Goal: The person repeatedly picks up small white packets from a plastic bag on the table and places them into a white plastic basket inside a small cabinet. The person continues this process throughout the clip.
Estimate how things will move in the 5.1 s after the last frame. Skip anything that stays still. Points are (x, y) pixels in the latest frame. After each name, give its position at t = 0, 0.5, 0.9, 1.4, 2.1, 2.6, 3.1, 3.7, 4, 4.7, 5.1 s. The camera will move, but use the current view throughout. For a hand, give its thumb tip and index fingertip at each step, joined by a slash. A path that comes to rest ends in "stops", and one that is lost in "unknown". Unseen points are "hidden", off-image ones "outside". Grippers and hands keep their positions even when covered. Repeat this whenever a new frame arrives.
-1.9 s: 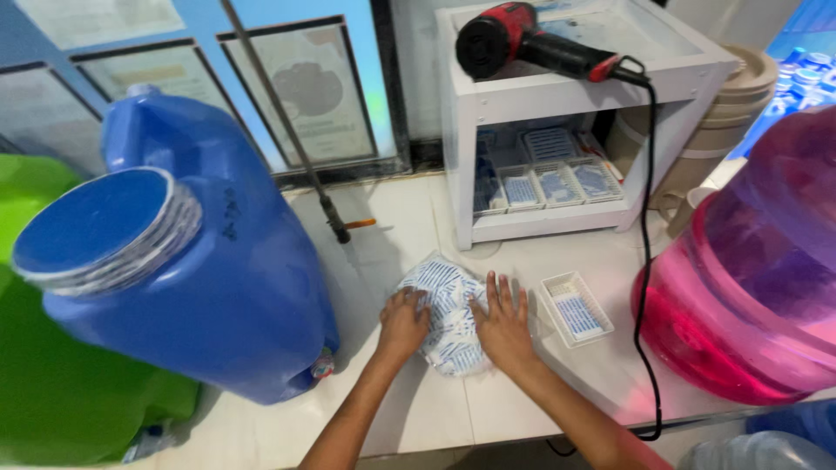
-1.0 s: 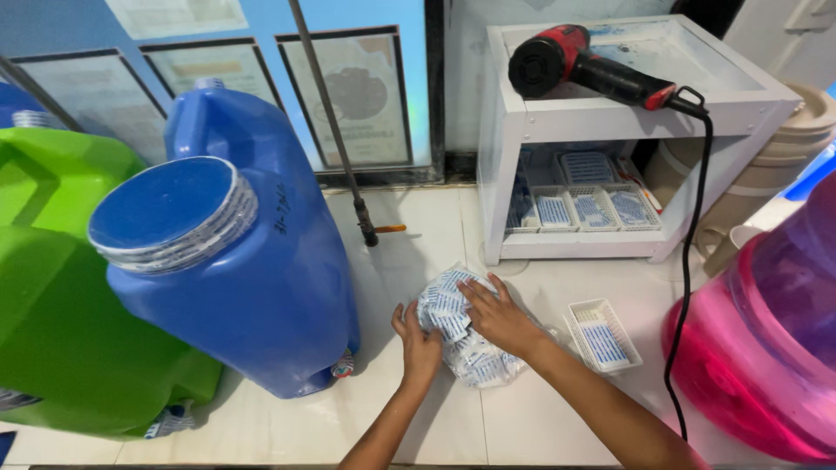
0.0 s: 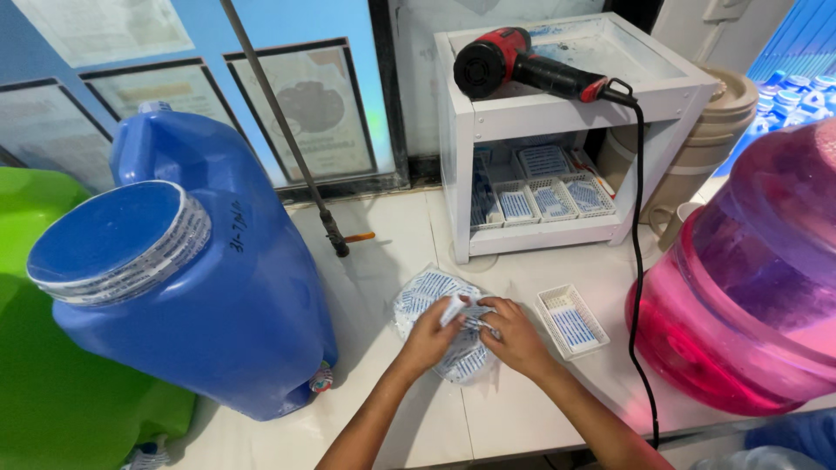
stack of white packets with blue print: (457, 311) (414, 291) (429, 288) (471, 280) (467, 306) (460, 305) (465, 312) (520, 302) (567, 317) (573, 329) (571, 320)
left hand: (463, 319)/(465, 303) (415, 295)/(416, 302) (441, 286)/(441, 287) (454, 301)/(459, 284) (453, 316)/(464, 298) (452, 321)/(450, 291) (449, 333)/(459, 294) (504, 293)/(495, 269) (560, 300)/(567, 294) (554, 317)/(558, 310) (552, 303)/(562, 292)
right hand: (483, 334)/(484, 324) (483, 348)/(476, 338) (497, 307)/(488, 312) (488, 293)/(492, 270) (468, 311)/(477, 276) (479, 317)/(463, 290) (479, 319)/(468, 300) (537, 312)/(532, 287) (578, 328)/(581, 309) (558, 346)/(587, 327) (555, 335)/(582, 320)

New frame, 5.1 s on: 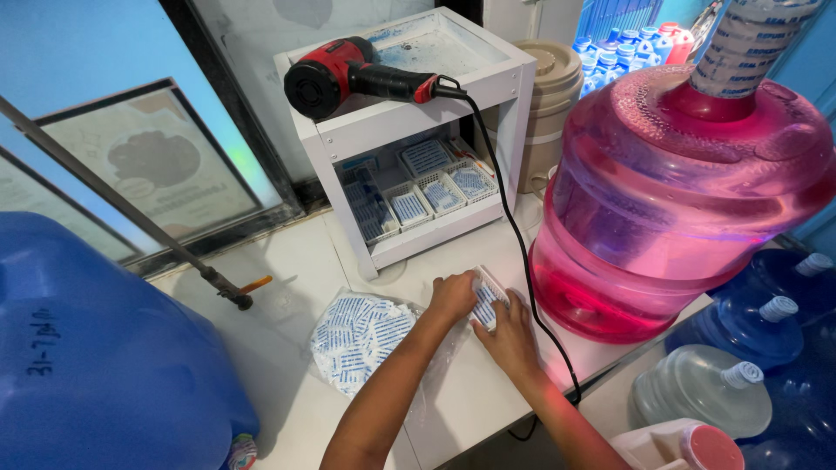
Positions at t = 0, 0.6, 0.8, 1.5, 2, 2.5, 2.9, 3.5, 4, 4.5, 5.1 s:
left hand: (468, 292)/(474, 278) (464, 278)/(462, 275) (459, 282)/(458, 279) (461, 266)/(461, 270) (468, 277)/(472, 276) (472, 288)/(472, 285) (465, 297)/(471, 282) (371, 341)/(382, 335) (378, 374)/(373, 371) (372, 369)/(359, 333) (369, 339)/(365, 335)
right hand: (474, 325)/(494, 302) (489, 307)/(495, 293) (488, 309)/(499, 302) (494, 306)/(499, 299) (496, 306)/(500, 305) (489, 302)/(497, 298) (490, 299)/(494, 291) (420, 371)/(411, 368) (409, 346)/(389, 315) (402, 351)/(402, 338) (390, 342)/(386, 336)

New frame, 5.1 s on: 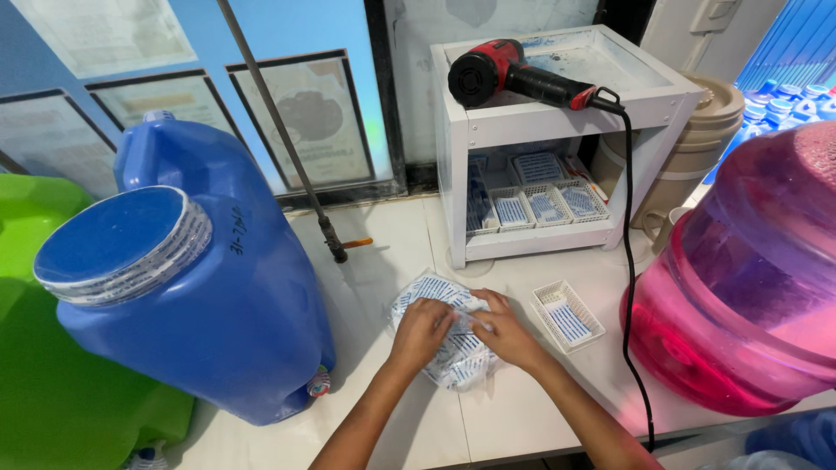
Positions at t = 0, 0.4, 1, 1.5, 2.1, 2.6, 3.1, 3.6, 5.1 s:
stack of white packets with blue print: (461, 321) (459, 309) (466, 307) (463, 307) (498, 283) (549, 287) (568, 311) (564, 312) (569, 317)
left hand: (454, 317)/(450, 313) (443, 307)/(455, 275) (447, 319)/(456, 285) (443, 319)/(457, 294) (474, 277)/(476, 271) (535, 300)/(538, 291) (540, 284)/(543, 276) (461, 287)/(463, 278) (545, 306)/(551, 302)
right hand: (470, 327)/(466, 320) (469, 300)/(460, 272) (481, 306)/(475, 283) (481, 308)/(470, 285) (514, 293)/(507, 276) (556, 304)/(560, 285) (585, 321)/(588, 299) (577, 315)/(578, 315) (585, 339)/(579, 337)

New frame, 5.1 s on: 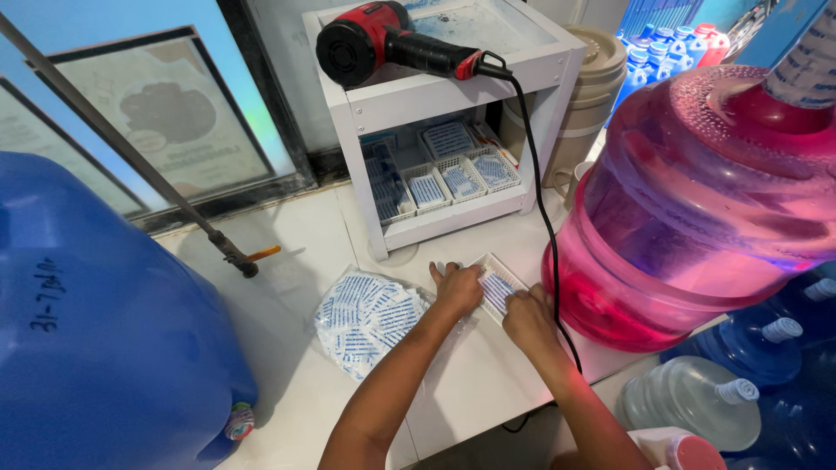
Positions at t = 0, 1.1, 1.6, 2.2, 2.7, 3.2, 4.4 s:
stack of white packets with blue print: (498, 292) (499, 291) (491, 281) stops
small white plastic basket: (498, 290) (498, 287) (491, 278) stops
left hand: (474, 284)/(480, 279) (483, 285)/(480, 267) (472, 269)/(473, 268) (466, 271)/(468, 270) (470, 271)/(471, 270) (374, 282)/(389, 261) (395, 364)/(389, 337)
right hand: (516, 310)/(511, 309) (515, 294)/(506, 277) (508, 299)/(496, 296) (512, 295)/(500, 286) (509, 304)/(510, 273) (419, 354)/(422, 349) (418, 370)/(412, 342)

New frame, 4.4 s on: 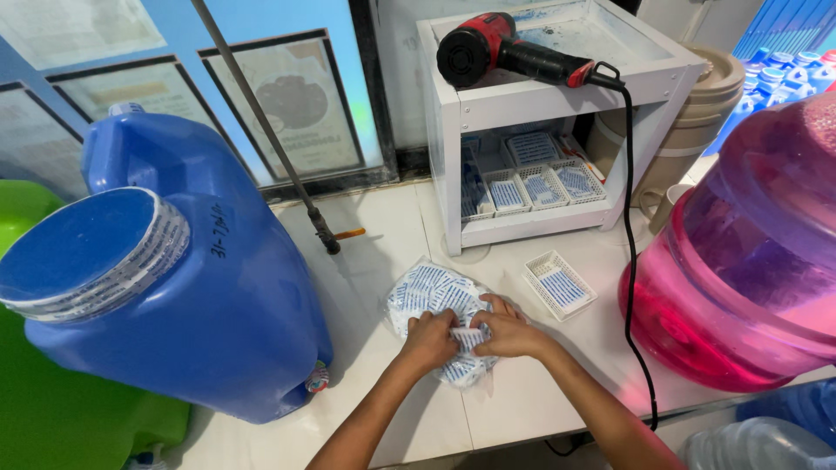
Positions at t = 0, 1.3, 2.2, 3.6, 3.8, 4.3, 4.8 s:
stack of white packets with blue print: (468, 338) (441, 286) (420, 295) (451, 285) (447, 282) (455, 274) (451, 288)
left hand: (456, 348)/(453, 322) (436, 287)/(434, 282) (414, 298)/(420, 286) (454, 290)/(454, 279) (437, 281)/(437, 271) (460, 285)/(450, 266) (444, 296)/(437, 273)
right hand: (477, 358)/(474, 332) (464, 294)/(467, 279) (475, 355)/(480, 345) (470, 288)/(460, 272) (472, 287)/(465, 277) (473, 290)/(473, 256) (470, 291)/(457, 270)

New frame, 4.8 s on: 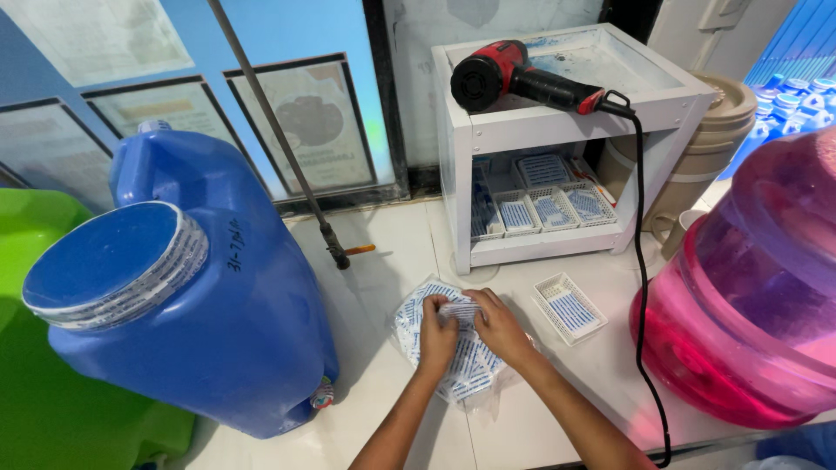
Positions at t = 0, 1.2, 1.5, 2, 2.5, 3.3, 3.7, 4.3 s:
stack of white packets with blue print: (458, 311) (455, 293) stops
left hand: (452, 318)/(445, 295) (445, 301)/(439, 281) stops
right hand: (478, 315)/(465, 293) (478, 301)/(475, 289) (478, 301)/(481, 280) (483, 298)/(486, 295) (481, 300)/(477, 292) (485, 282)/(471, 262) (481, 274)/(475, 262) (473, 297)/(477, 279)

